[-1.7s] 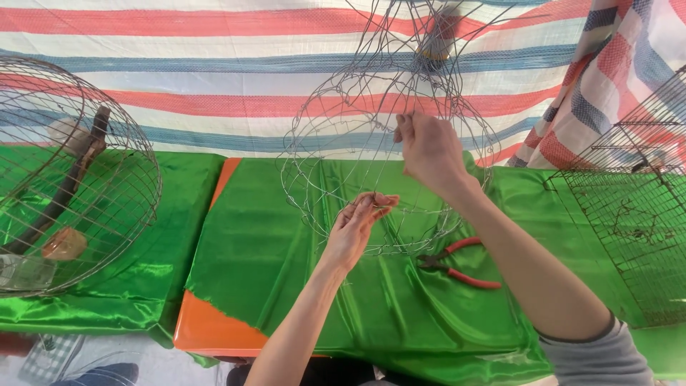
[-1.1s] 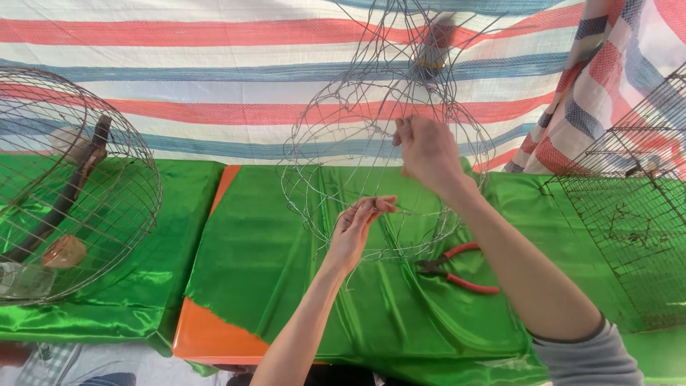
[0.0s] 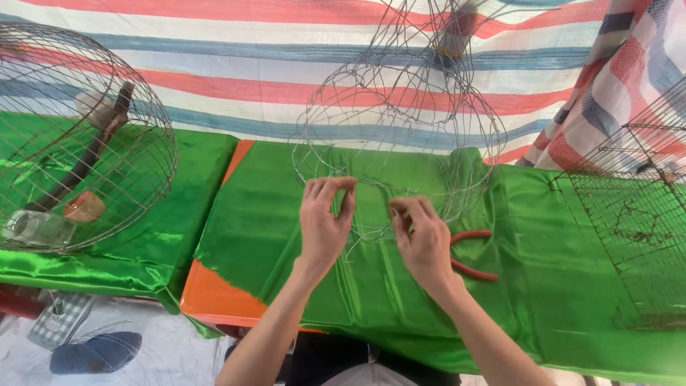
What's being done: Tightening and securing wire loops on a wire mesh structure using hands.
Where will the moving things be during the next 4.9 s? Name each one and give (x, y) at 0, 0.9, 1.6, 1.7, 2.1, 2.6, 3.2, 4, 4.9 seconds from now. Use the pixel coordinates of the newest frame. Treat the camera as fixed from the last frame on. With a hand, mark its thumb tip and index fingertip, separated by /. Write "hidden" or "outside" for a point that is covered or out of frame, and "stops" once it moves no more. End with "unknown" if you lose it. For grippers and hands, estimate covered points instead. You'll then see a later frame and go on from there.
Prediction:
unfinished silver wire mesh cage: (399, 131) (400, 122) (402, 124) (402, 125) (401, 121) stops
left hand: (348, 192)/(356, 182) (361, 169)/(355, 172) (352, 163)/(353, 170) (351, 162)/(351, 170) (349, 161)/(350, 170) (353, 153)/(351, 161) (360, 126)/(361, 137) (355, 156)/(356, 163) (354, 145)/(354, 155)
right hand: (397, 214)/(391, 208) (422, 196)/(423, 179) (401, 194)/(414, 184) (405, 196)/(417, 184) (409, 198)/(421, 184) (415, 220)/(423, 204) (386, 224)/(399, 211) (391, 233)/(399, 218) (407, 234)/(406, 216)

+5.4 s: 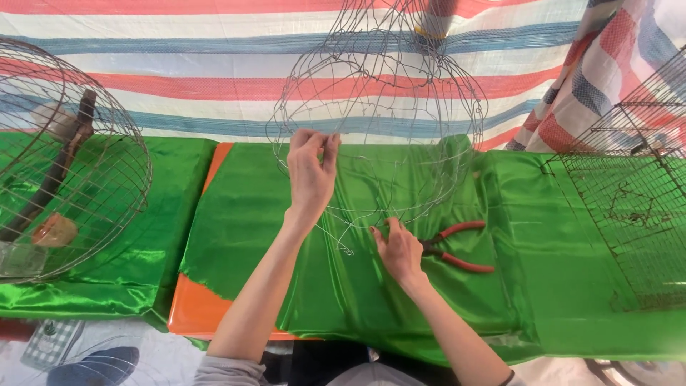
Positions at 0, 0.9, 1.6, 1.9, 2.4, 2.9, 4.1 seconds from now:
left hand: (335, 135)/(336, 147) (333, 150)/(336, 158) (334, 153)/(337, 160) (330, 154)/(335, 160) (330, 153)/(334, 160) (331, 154)/(335, 161) (350, 168)/(341, 167)
right hand: (371, 232)/(384, 226) (379, 232)/(385, 230) (394, 193)/(423, 166) (386, 184)/(400, 169) (390, 183)/(402, 167) (394, 181)/(400, 173) (361, 218)/(378, 189)

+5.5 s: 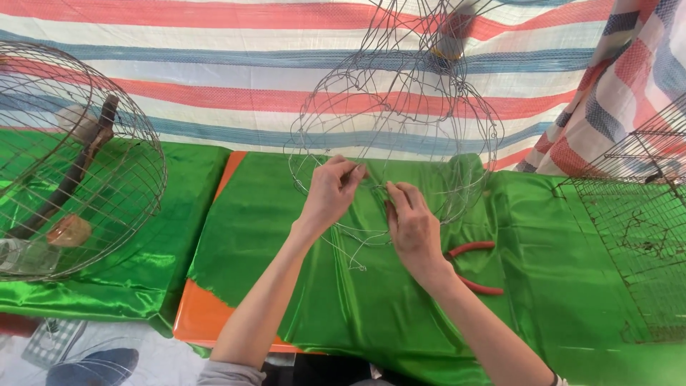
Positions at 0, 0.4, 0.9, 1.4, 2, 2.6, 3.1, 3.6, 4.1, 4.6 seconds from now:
left hand: (362, 170)/(367, 177) (348, 182)/(351, 177) (375, 247)/(373, 240) (376, 241)/(373, 242) (359, 241)/(366, 240) (360, 240)/(362, 240) (355, 241)/(364, 236) (364, 238)/(362, 226) (377, 236)/(379, 222) (366, 219)/(376, 215)
right hand: (389, 204)/(387, 187) (418, 237)/(412, 222) (400, 249)/(399, 238) (383, 249)/(387, 227) (380, 235)/(376, 235) (378, 233)/(373, 237) (380, 231)/(375, 236) (382, 229)/(376, 237) (380, 224)/(376, 232) (381, 219)/(378, 228)

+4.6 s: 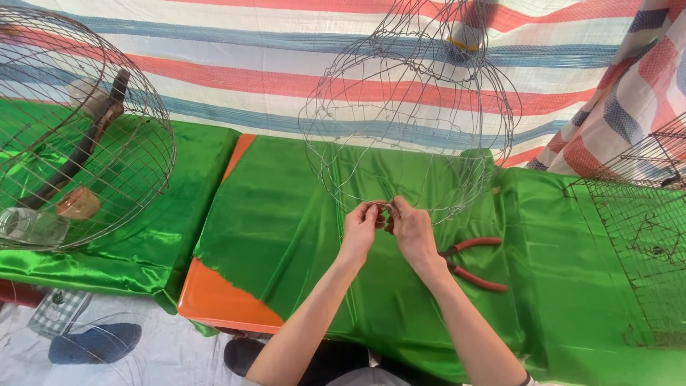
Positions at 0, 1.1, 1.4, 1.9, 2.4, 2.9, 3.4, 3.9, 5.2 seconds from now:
left hand: (374, 207)/(384, 204) (351, 231)/(359, 215) (356, 224)/(363, 216) (343, 221)/(350, 217) (347, 224)/(357, 217) (388, 198)/(389, 204) (382, 201)/(396, 194) (374, 202)/(383, 196) (372, 199)/(380, 199)
right hand: (389, 207)/(386, 216) (397, 197)/(393, 207) (396, 191)/(392, 203) (392, 186)/(388, 202) (398, 188)/(391, 201) (394, 185)/(390, 200) (392, 180)/(385, 198) (385, 188)/(385, 200) (384, 201)/(385, 210)

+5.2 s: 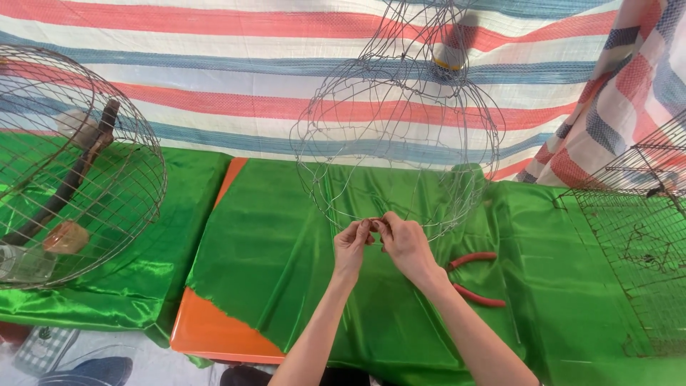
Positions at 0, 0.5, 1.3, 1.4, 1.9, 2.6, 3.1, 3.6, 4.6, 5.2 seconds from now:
unfinished silver wire mesh cage: (398, 134) (400, 137) (398, 140) (401, 141) (402, 143) (414, 144) (410, 144) (415, 147) (397, 141) (404, 143)
left hand: (367, 223)/(375, 221) (367, 233)/(377, 233) (354, 258)/(355, 245) (335, 251)/(332, 250) (306, 234)/(314, 224) (318, 162)/(318, 170) (404, 104)/(396, 119) (421, 132)/(421, 131) (301, 171)/(304, 162) (301, 177)/(291, 154)
right hand: (379, 225)/(381, 234) (383, 242)/(384, 227) (373, 191)/(386, 178) (378, 185)/(389, 178) (377, 179)/(374, 181) (376, 181)/(375, 186) (373, 187)/(377, 192) (372, 183)/(383, 194) (376, 171)/(385, 178) (367, 184)/(378, 197)

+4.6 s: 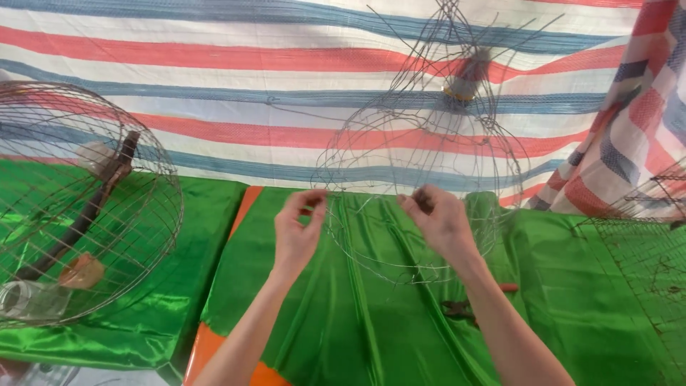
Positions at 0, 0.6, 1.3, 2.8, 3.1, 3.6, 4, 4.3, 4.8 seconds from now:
unfinished silver wire mesh cage: (420, 174) (426, 175) (424, 176) (428, 191) (436, 195) (440, 194) (437, 200) (443, 213) (442, 201)
left hand: (325, 205)/(328, 196) (321, 207)/(310, 184) (325, 204)/(311, 186) (344, 233)/(346, 231) (342, 243)/(346, 240) (343, 244)/(347, 242) (341, 253)/(346, 245) (360, 254)/(366, 247) (363, 250)/(364, 235)
right hand: (400, 203)/(408, 210) (392, 217)/(402, 229) (391, 217)/(402, 228) (402, 285)/(419, 262) (407, 283)/(432, 263) (447, 260)/(475, 240) (457, 264)/(464, 247) (459, 262)/(450, 256) (424, 240)/(428, 224)

